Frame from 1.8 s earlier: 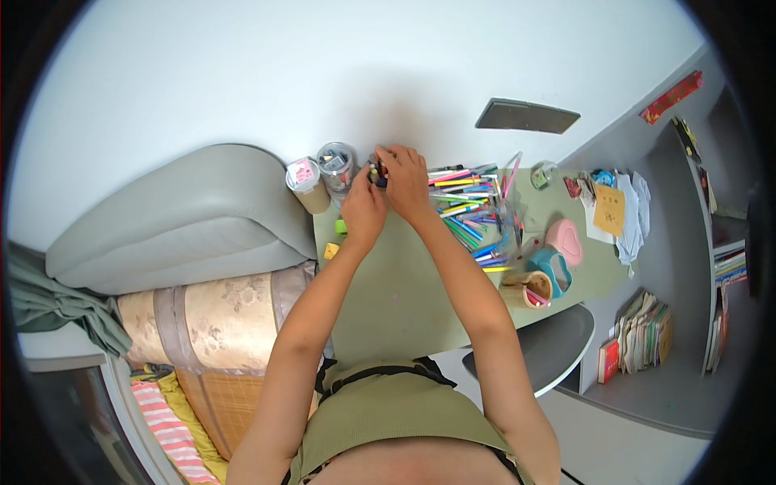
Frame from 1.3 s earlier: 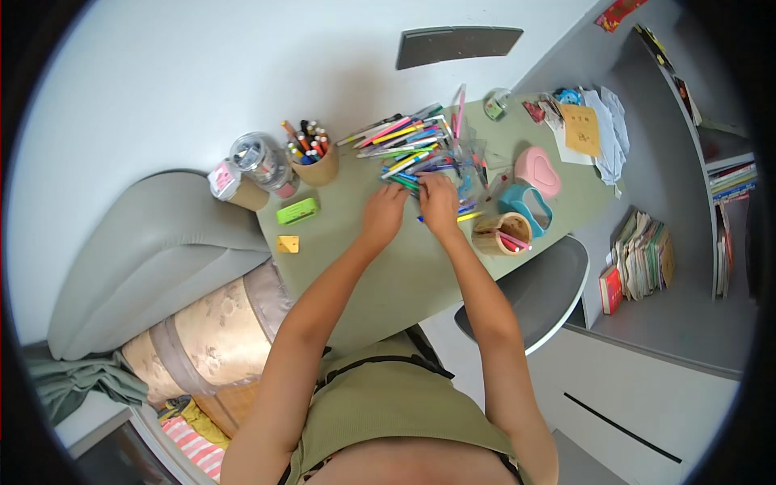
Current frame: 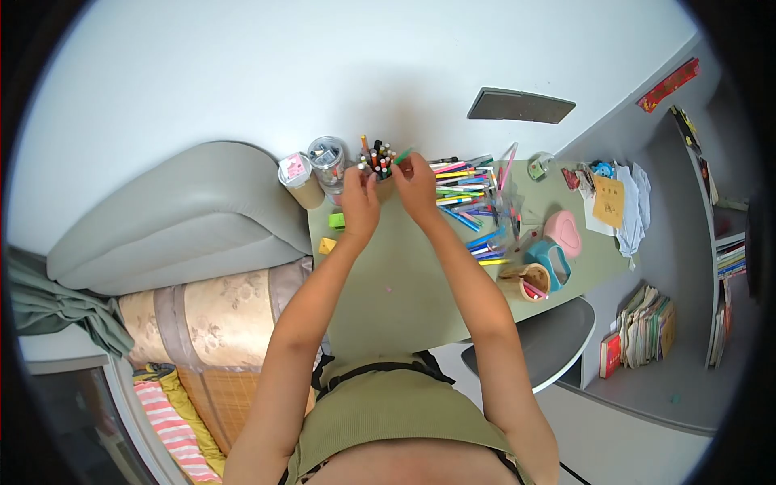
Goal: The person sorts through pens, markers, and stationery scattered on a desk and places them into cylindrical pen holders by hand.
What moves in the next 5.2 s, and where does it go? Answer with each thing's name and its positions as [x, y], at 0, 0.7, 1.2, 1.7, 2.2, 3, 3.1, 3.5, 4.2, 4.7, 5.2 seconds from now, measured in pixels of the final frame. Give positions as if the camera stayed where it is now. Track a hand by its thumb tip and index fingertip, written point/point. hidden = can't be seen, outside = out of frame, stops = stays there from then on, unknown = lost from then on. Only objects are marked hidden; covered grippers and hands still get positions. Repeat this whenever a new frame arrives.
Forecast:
left hand: [374, 177]/[365, 172] [377, 170]/[377, 152] [378, 162]/[378, 147] [379, 166]/[379, 155] [383, 174]/[384, 157] [381, 171]/[384, 158] [380, 172]/[384, 159] [379, 172]/[382, 160] [434, 224]/[441, 214] [513, 286]/[524, 257] [509, 289]/[515, 252]
right hand: [393, 166]/[399, 162] [393, 159]/[388, 141] [391, 158]/[394, 151] [389, 160]/[392, 156] [397, 157]/[400, 153] [398, 156]/[397, 150] [397, 153]/[396, 148] [391, 158]/[389, 153] [444, 217]/[443, 201] [522, 282]/[554, 271] [513, 281]/[556, 267]

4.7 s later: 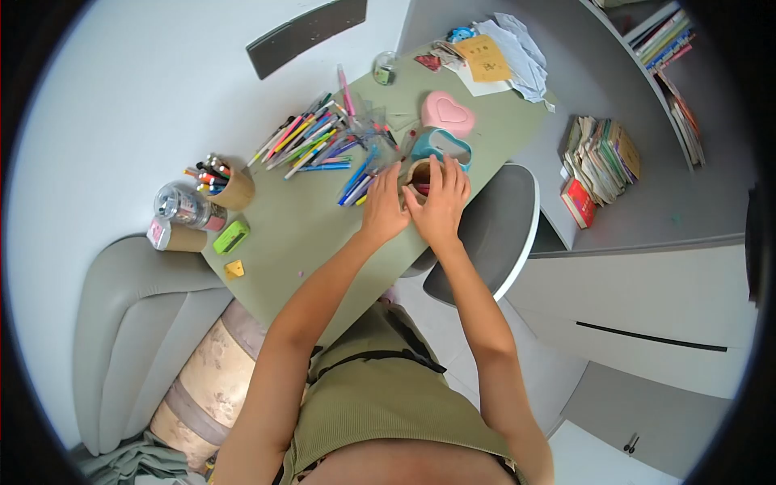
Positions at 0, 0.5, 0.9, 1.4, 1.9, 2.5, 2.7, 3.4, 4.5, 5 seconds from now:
wooden pen holder with a few pink pens: [421, 181] [408, 174] [277, 197] [249, 210] stops
yellow marker: [361, 200] [361, 200] [361, 200] [361, 200] [361, 200] [360, 198] [333, 189] [231, 205] hidden hidden
purple marker: hidden hidden hidden [340, 198] [348, 190] [357, 182] [322, 193] [232, 218] hidden hidden
left hand: [408, 197]/[397, 163] [404, 203]/[382, 165] [290, 224]/[253, 206] [260, 237]/[232, 224] [351, 206]/[351, 197] [343, 204]/[342, 197] [322, 209]/[316, 204] [241, 213]/[231, 213] [235, 197]/[232, 189] [235, 199]/[226, 187]
right hand: [409, 189]/[433, 158] [396, 195]/[430, 153] [273, 222]/[277, 172] [248, 233]/[244, 184] [363, 192]/[361, 182] [379, 200]/[369, 189] [351, 192]/[342, 181] [252, 209]/[246, 191] [246, 198]/[238, 191] [236, 193]/[231, 184]

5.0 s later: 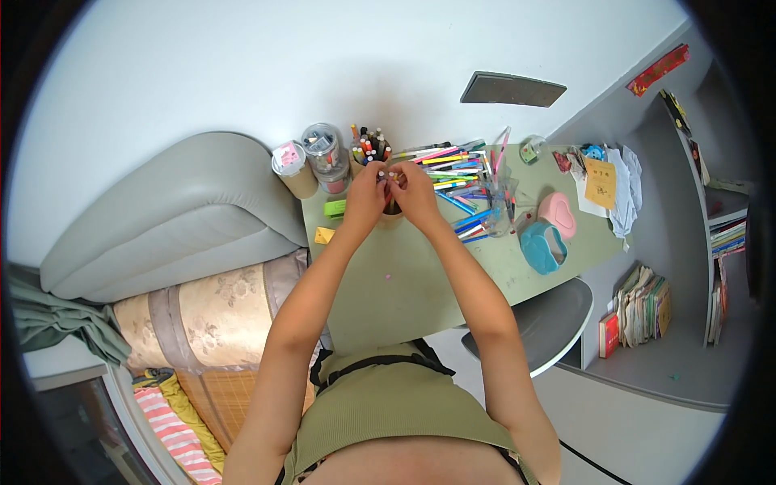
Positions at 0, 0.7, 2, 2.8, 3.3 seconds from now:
bunch of blue markers: [470, 221] [470, 221] [462, 225] [448, 217] [386, 168]
red and blue pens: [475, 238] [475, 238] [481, 234] [476, 230] [435, 167]
left hand: [384, 182]/[384, 167] [380, 186]/[378, 166] [459, 237]/[455, 228] [444, 228]/[439, 224] [397, 186]/[388, 185]
right hand: [391, 179]/[393, 168] [388, 189]/[388, 169] [472, 232]/[485, 223] [467, 234]/[475, 233] [422, 170]/[426, 167]

